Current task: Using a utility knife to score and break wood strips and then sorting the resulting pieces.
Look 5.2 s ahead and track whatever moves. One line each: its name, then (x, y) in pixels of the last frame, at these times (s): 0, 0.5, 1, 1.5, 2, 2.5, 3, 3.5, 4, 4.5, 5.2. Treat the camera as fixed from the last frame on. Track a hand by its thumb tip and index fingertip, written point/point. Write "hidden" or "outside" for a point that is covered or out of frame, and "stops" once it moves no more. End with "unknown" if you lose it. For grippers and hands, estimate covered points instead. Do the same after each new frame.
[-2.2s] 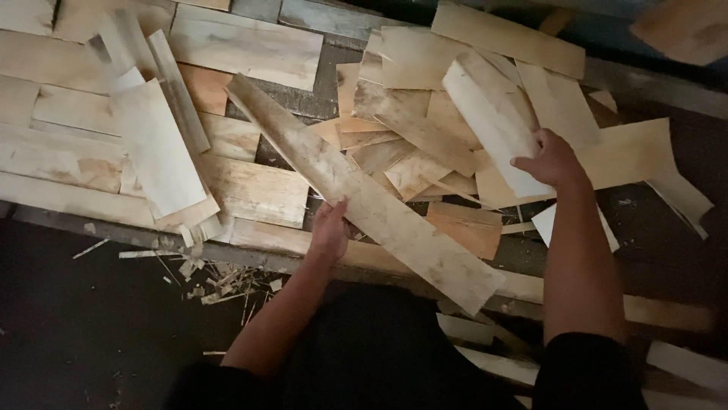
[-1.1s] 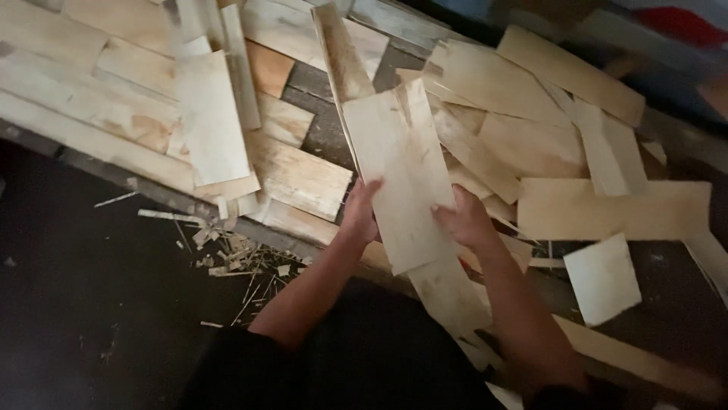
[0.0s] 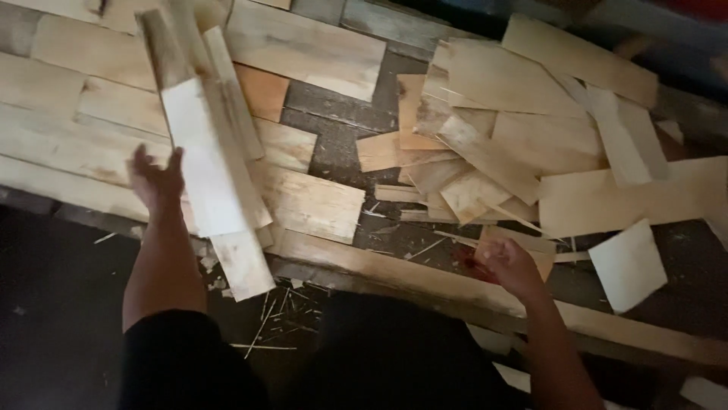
long tan veneer sheet: (637, 199) (637, 199) (663, 189) (532, 207) (450, 241) (457, 234) (469, 221) (445, 217) (446, 230) (455, 237) (458, 231)
pinkish veneer sheet: (546, 142) (546, 142) (546, 142) (546, 142) (546, 142) (563, 148) (547, 187) (457, 213) (454, 226) (461, 233) (462, 226)
wide beige veneer sheet: (512, 77) (512, 77) (512, 77) (512, 77) (512, 77) (512, 77) (512, 77) (512, 77) (512, 77) (522, 78) (583, 62)
left hand: (181, 153)/(148, 147) (313, 186)/(303, 174) (480, 232)/(472, 218) (552, 240)/(495, 242) (414, 231)/(419, 227) (420, 213)/(437, 205) (440, 201)/(460, 198) (430, 212)/(434, 209) (420, 221)/(429, 216) (425, 222)/(431, 216) (427, 210)/(433, 207)
right hand: (486, 252)/(490, 244) (537, 232)/(564, 179) (631, 214)/(640, 204) (511, 281)/(517, 261) (569, 193)/(566, 159) (596, 185)/(597, 167) (588, 225)/(598, 199) (509, 186)/(509, 172) (525, 121)/(524, 96) (522, 111)/(517, 92) (647, 87)/(653, 75)

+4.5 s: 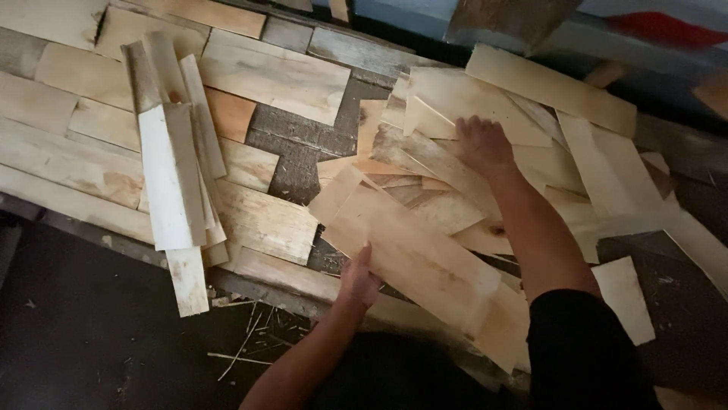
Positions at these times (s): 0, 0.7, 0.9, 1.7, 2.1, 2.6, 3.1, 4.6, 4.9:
long tan veneer sheet: (421, 264) (423, 259) (425, 258) (404, 251) (418, 265) (419, 266) (412, 275) hidden hidden
wide beige veneer sheet: (475, 108) (519, 93) (497, 141) (403, 246) (407, 251) (408, 250) (395, 267) hidden hidden
long pale veneer sheet with knot: hidden (475, 133) (475, 133) (475, 133) (475, 133) (495, 114) (425, 244) (145, 179) (153, 176)
left hand: (366, 245)/(376, 240) (367, 233)/(380, 232) (366, 232)/(382, 229) (373, 238)/(379, 233) (370, 238)/(377, 236) (369, 236)/(373, 232) (365, 229)/(379, 234) (135, 189)/(120, 185) (131, 185)/(98, 177)
right hand: (468, 140)/(463, 122) (567, 118)/(570, 105) (561, 141)/(565, 114) (482, 194)/(485, 188) (504, 166)/(500, 147) (545, 146)/(549, 116) (458, 231)/(456, 208) (415, 287)/(425, 271) (435, 294)/(444, 282)

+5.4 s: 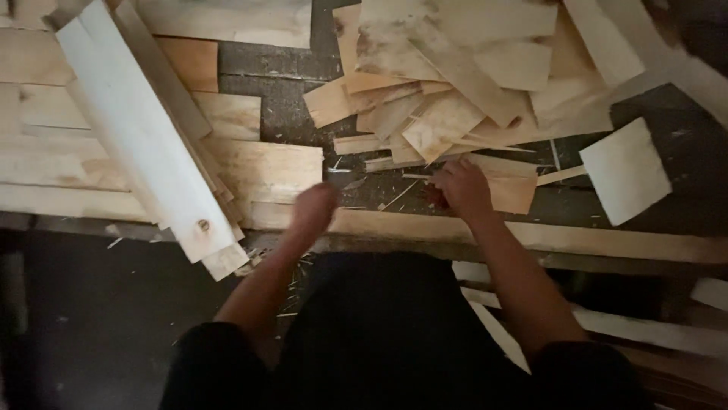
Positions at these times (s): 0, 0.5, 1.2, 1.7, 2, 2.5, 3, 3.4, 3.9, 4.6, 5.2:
bunch of thin wood splinters: hidden hidden (489, 142) (425, 169) (445, 163) (491, 139) (438, 154) (417, 162) (350, 176) (202, 340) hidden
left hand: (326, 205)/(328, 204) (341, 183)/(344, 174) (351, 168)/(351, 157) (345, 189)/(348, 173) (351, 182)/(353, 175) (397, 197)/(388, 186) (394, 190)/(390, 183) (400, 171)/(407, 167) (340, 181)/(350, 172) (213, 328)/(200, 325) (184, 245)/(127, 276)
right hand: (444, 182)/(440, 177) (448, 186)/(449, 178) (483, 149)/(483, 140) (439, 181)/(449, 178) (450, 173)/(450, 159) (490, 131)/(483, 126) (436, 165)/(442, 161) (412, 152)/(412, 155) (341, 167)/(341, 166) (346, 183)/(346, 159) (485, 148)/(501, 110)

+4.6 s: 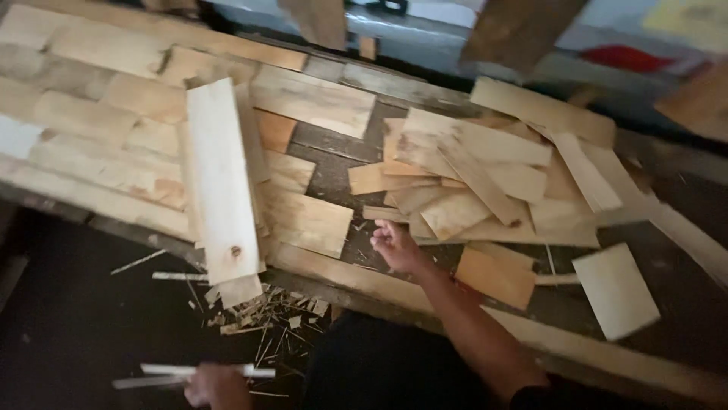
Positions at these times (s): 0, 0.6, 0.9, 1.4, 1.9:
left hand: (212, 363)/(203, 356) (240, 250)/(193, 261) (381, 213)/(352, 189) (411, 241)/(410, 202) (401, 220)/(396, 190)
right hand: (373, 239)/(376, 223) (491, 234)/(505, 205) (497, 237)/(513, 207) (508, 279)/(539, 253) (512, 287)/(534, 266)

